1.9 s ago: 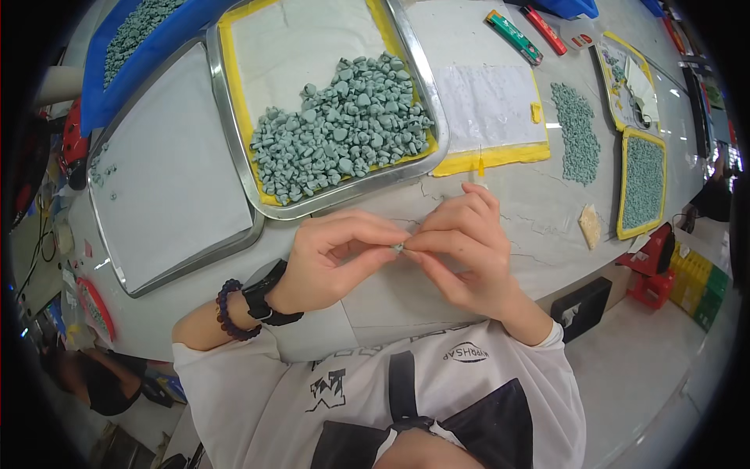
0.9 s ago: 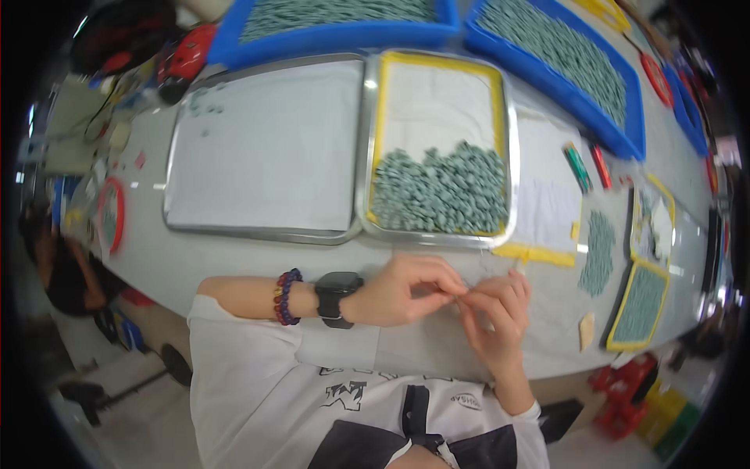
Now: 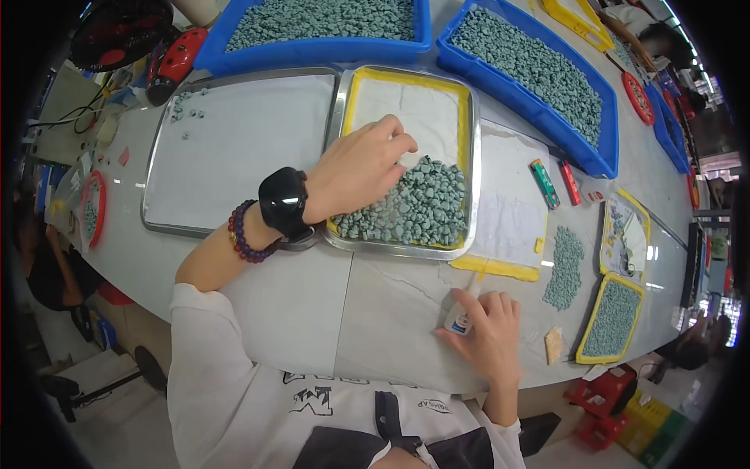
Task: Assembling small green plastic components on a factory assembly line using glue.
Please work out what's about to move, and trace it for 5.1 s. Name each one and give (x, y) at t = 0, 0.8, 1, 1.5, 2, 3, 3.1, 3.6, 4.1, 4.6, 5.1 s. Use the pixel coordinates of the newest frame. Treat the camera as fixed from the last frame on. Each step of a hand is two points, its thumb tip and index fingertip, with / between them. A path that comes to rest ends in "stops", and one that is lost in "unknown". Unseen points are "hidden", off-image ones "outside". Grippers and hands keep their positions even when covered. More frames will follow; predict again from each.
small clear glue bottle with yellow nozzle: (462, 314) (512, 363) (480, 376) (462, 369) (452, 360) (450, 356) (450, 355) (453, 359) (451, 356) (459, 358) (479, 312)
left hand: (399, 165)/(408, 153) (398, 311)/(421, 310) (399, 302)/(420, 293) (400, 307)/(420, 299) (400, 307)/(420, 294) (400, 310)/(418, 294) (400, 310)/(418, 294) (400, 307)/(418, 292) (401, 307)/(418, 294) (399, 306)/(416, 293) (389, 299)/(404, 289)
right hand: (442, 334)/(466, 292) (486, 366)/(517, 327) (452, 405)/(469, 340) (438, 401)/(441, 332) (428, 389)/(427, 329) (426, 368)/(425, 327) (427, 367)/(425, 327) (424, 359)/(426, 328) (427, 370)/(425, 329) (428, 351)/(438, 319) (586, 280)/(593, 275)

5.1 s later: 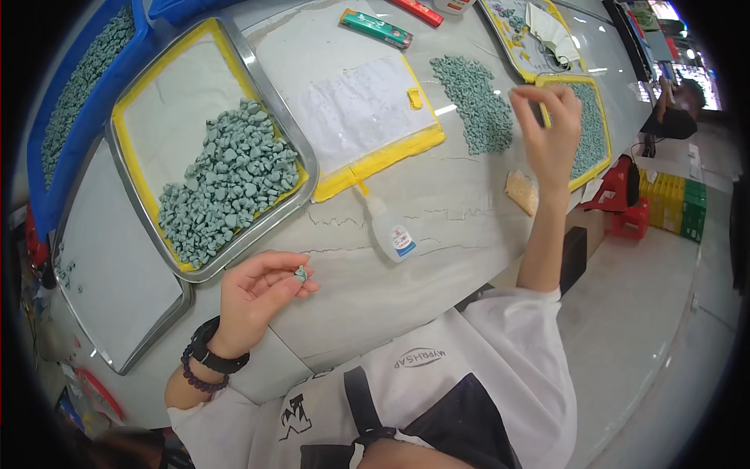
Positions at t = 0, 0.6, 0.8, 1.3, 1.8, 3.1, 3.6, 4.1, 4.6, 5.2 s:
green plastic component: (301, 273) (304, 274) (314, 280) (319, 284) (318, 280) (307, 279) (305, 275) (304, 271) (303, 264) hidden
tiny green plastic piece: hidden hidden (324, 276) (322, 257) (319, 258) (311, 277) (310, 274) (307, 269) (307, 263) hidden
left hand: (292, 282)/(301, 258) (295, 285)/(305, 257) (302, 291)/(313, 257) (310, 296)/(322, 254) (309, 292)/(320, 252) (304, 289)/(308, 269) (301, 286)/(308, 263) (301, 283)/(306, 262) (296, 278)/(300, 258) (142, 277)/(137, 260)
right hand: (513, 101)/(518, 91) (495, 89)/(497, 82) (370, 258)/(352, 255) (346, 259)/(329, 255) (339, 260)/(331, 253) (331, 279)/(324, 273) (330, 276)/(323, 268) (327, 272)/(319, 266) (328, 268)/(316, 259) (353, 270)/(332, 274)

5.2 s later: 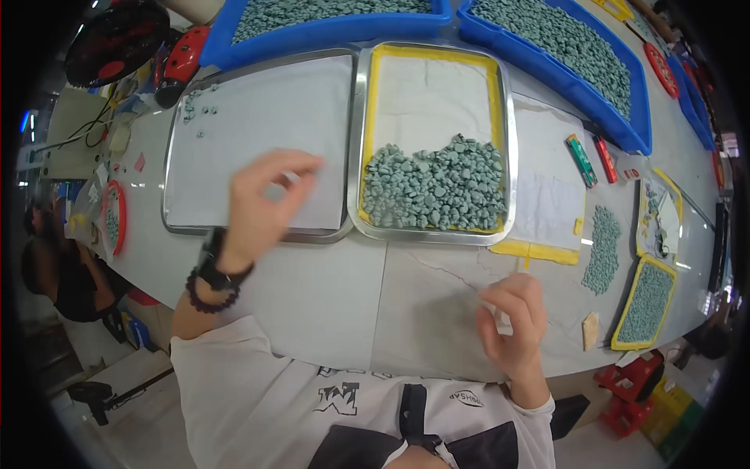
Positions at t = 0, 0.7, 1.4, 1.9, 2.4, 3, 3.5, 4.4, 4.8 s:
small clear glue bottle with yellow nozzle: (505, 314) (505, 314) (533, 329) (520, 336) (500, 342) stops
left hand: (305, 185)/(317, 170) (456, 127)/(466, 118) (445, 196)/(464, 186) (438, 294)/(458, 280) stops
right hand: (484, 308)/(482, 301) (411, 461)/(422, 467) (491, 347)/(526, 307) (502, 359)/(503, 303) (480, 356)/(469, 312) (477, 342)/(467, 309) (483, 345)/(468, 311) (485, 344)/(470, 314) (482, 351)/(472, 312)

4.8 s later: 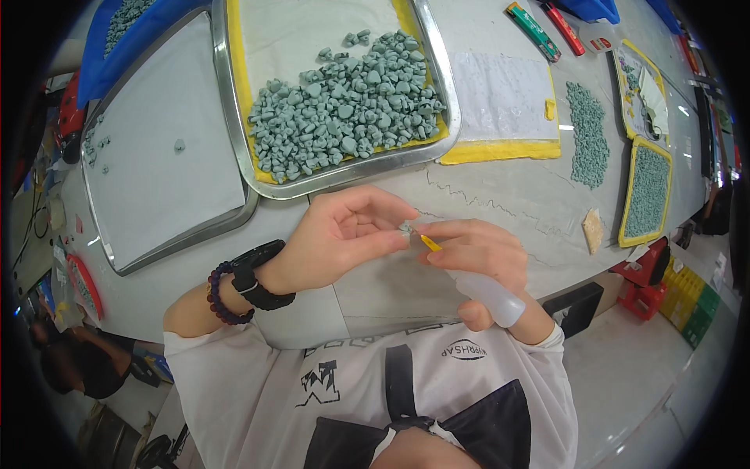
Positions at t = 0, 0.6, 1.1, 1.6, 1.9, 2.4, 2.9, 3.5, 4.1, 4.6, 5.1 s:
small clear glue bottle with yellow nozzle: (485, 292) (497, 174) stops
green plastic component: (405, 227) (395, 224) (389, 217) (400, 222) (401, 227) (408, 241) (407, 239) (403, 232) stops
tiny green plastic piece: hidden hidden hidden (576, 83) (558, 101) (508, 151) (419, 233) (419, 221) hidden hidden (403, 235)
left hand: (394, 243)/(408, 214) (385, 234)/(398, 210) (381, 228)/(393, 199) (388, 234)/(403, 207) (393, 244)/(409, 213) (399, 255)/(420, 223) (397, 254)/(418, 227) (397, 248)/(415, 220) (397, 250)/(410, 222) (389, 251)/(404, 230) (387, 246)/(403, 226)
right hand: (460, 312)/(438, 257) (521, 245)/(517, 227) (502, 258)/(510, 258) (584, 86)/(582, 80) (573, 120)/(576, 110) (428, 231)/(426, 226) (436, 241)/(435, 233) (431, 225)/(431, 216) (423, 238)/(424, 234) stops

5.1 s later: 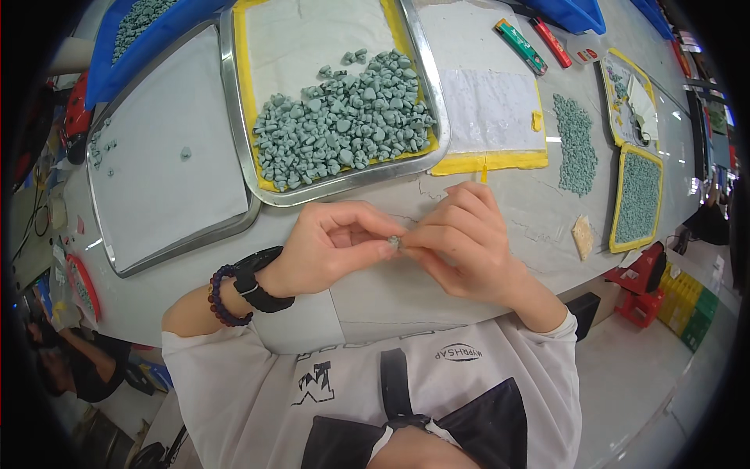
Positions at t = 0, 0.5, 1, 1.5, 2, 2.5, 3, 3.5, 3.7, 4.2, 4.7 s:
left hand: (383, 253)/(398, 234) (382, 253)/(398, 230) (380, 250)/(395, 230) (382, 250)/(396, 229) (379, 250)/(396, 235) (383, 246)/(397, 224) (381, 248)/(393, 226) (392, 250)/(401, 231) (323, 248)/(329, 233) (351, 52)/(360, 33) (293, 96)/(320, 49)
right hand: (414, 248)/(416, 240) (415, 246)/(416, 237) (410, 244)/(412, 236) (413, 242)/(415, 234) (414, 242)/(410, 240) (415, 239)/(416, 232) (409, 241)/(406, 235) (436, 238)/(429, 240) (443, 243)/(437, 243) (516, 413)/(528, 454) (468, 252)/(484, 203)

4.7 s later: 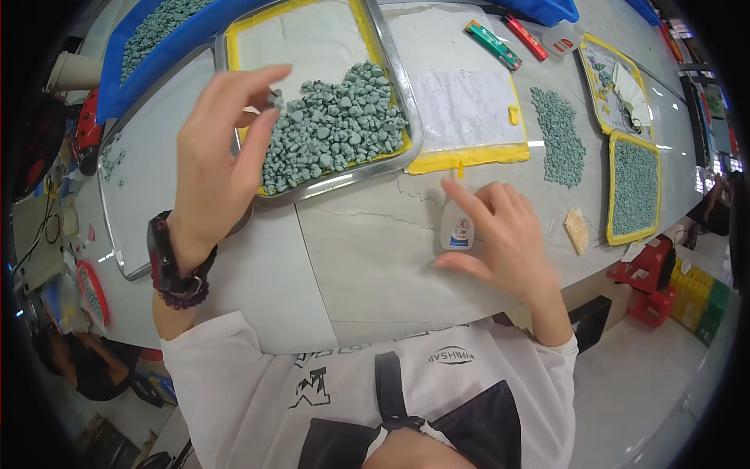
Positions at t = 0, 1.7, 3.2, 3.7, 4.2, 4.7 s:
small clear glue bottle with yellow nozzle: (458, 220) (448, 274) (450, 279) (454, 279) (465, 272) (473, 217)
green plastic component: (275, 98) (377, 232) hidden (376, 233) (366, 232) (369, 230)
left hand: (272, 108)/(291, 66) (367, 246)/(374, 221) unknown
right hand: (452, 248)/(461, 197) (431, 296)/(405, 252) (423, 295)/(402, 255) (427, 291)/(408, 257) (440, 250)/(435, 223) (590, 114)/(593, 106)

